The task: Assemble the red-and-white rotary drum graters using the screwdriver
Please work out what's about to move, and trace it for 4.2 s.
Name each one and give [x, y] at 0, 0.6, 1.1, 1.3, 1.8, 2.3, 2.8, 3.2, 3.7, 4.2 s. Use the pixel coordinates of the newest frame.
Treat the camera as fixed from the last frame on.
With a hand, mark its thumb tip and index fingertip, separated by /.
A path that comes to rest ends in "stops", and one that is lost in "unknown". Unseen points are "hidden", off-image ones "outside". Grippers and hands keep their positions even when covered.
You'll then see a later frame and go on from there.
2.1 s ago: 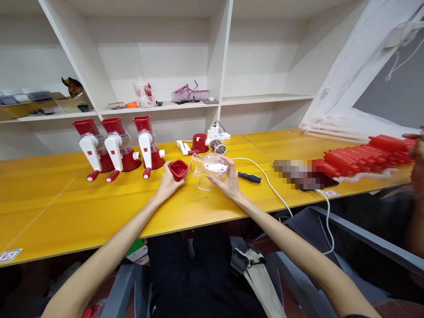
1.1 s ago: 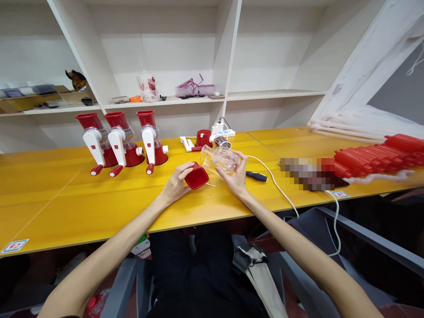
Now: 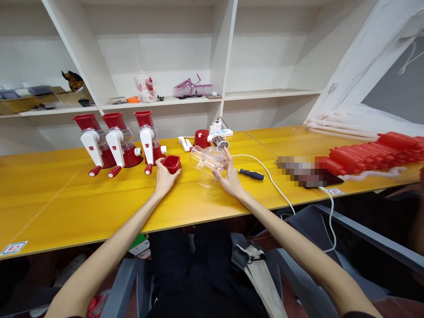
black and yellow screwdriver: [248, 173] [244, 172] [268, 163] [297, 139] [265, 81] [243, 94] [233, 93] [215, 91] [210, 96] [218, 96]
left hand: [180, 171]/[166, 160] [182, 173]/[170, 161] [206, 161]/[201, 155] [203, 165]/[195, 167] [208, 173]/[196, 154] stops
right hand: [213, 172]/[222, 150] [246, 175]/[248, 175] [275, 163]/[278, 161] [306, 140]/[314, 137] [289, 45]/[281, 34] [245, 74]/[249, 56] [232, 76]/[237, 61] [209, 63]/[215, 59] [216, 56]/[212, 49] [230, 51]/[224, 53]

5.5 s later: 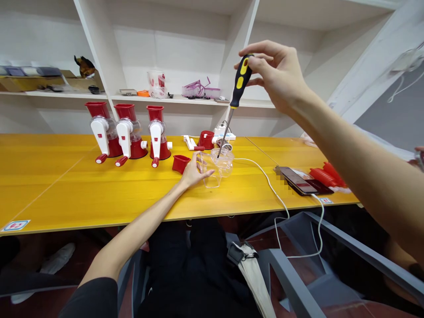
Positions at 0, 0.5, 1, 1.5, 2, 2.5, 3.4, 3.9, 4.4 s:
right hand: [245, 62]/[245, 58] [242, 54]/[243, 56] [242, 61]/[246, 55] [245, 62]/[250, 54] [242, 64]/[247, 53] [242, 62]/[236, 56] [245, 65]/[239, 56] [242, 66]/[236, 56] [241, 62]/[236, 58]

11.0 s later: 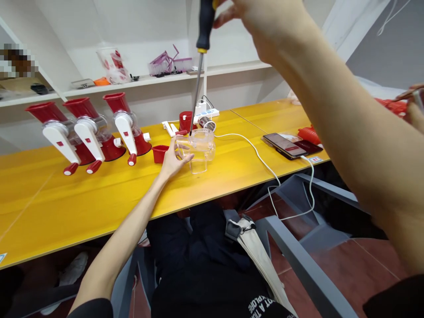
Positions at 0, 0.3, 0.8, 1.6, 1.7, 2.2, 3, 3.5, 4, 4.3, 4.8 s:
black and yellow screwdriver: hidden [288, 25] [280, 10] [221, 48] [218, 50] [203, 65] [203, 64] [202, 68] [206, 65] [202, 68] [202, 67]
left hand: [194, 155]/[183, 136] [195, 151]/[181, 128] [210, 145]/[207, 133] [203, 161]/[192, 141] [204, 161]/[192, 142] [204, 160]/[192, 142] [205, 161]/[191, 138] stops

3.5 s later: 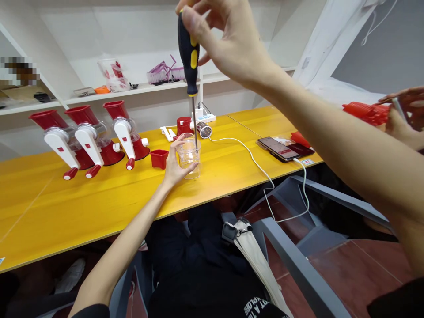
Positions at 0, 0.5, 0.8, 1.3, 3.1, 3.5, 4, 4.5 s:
red plastic pusher cup: [159, 159] [159, 159] [159, 159] [159, 159] [159, 159] [159, 158] [166, 171] [169, 173]
black and yellow screwdriver: [191, 81] [195, 79] [191, 82] [191, 81] [277, 104] [267, 117] [216, 150] [204, 160]
left hand: [200, 164]/[186, 143] [200, 164]/[186, 145] [200, 164]/[186, 144] [200, 165]/[186, 143] [188, 157]/[171, 137] [166, 160]/[150, 151] [170, 179]/[161, 162] [174, 181]/[164, 163]
right hand: [185, 21]/[178, 24] [183, 25]/[178, 23] [191, 27]/[178, 14] [191, 35]/[175, 20] [308, 105]/[325, 111] [297, 115]/[315, 120] [232, 151]/[241, 131] [210, 165]/[212, 148]

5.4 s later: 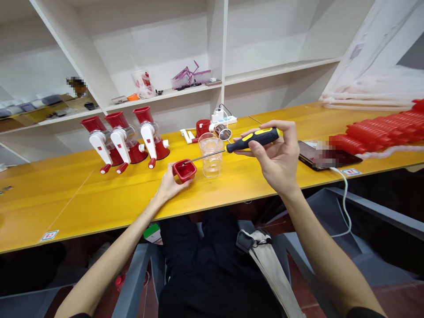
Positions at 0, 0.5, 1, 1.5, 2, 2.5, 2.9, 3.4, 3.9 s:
red plastic pusher cup: [185, 170] [185, 173] [188, 179] [188, 179] [187, 173] stops
black and yellow screwdriver: [235, 147] [231, 148] [219, 164] [223, 165] [229, 158] [234, 149] [241, 141] [244, 139] [256, 134]
left hand: [191, 181]/[180, 166] [189, 183]/[179, 166] [193, 187]/[183, 168] [194, 187]/[184, 168] [192, 185]/[182, 168] [194, 185]/[187, 169] [190, 178]/[182, 163] [182, 159]/[178, 155] [168, 155]/[169, 158]
right hand: [249, 147]/[260, 131] [245, 149]/[257, 134] [227, 167]/[233, 151] [231, 169]/[236, 152] [242, 159]/[253, 141] [246, 147]/[259, 134] [256, 136]/[269, 127] [260, 133]/[272, 127] [279, 126]/[284, 124]

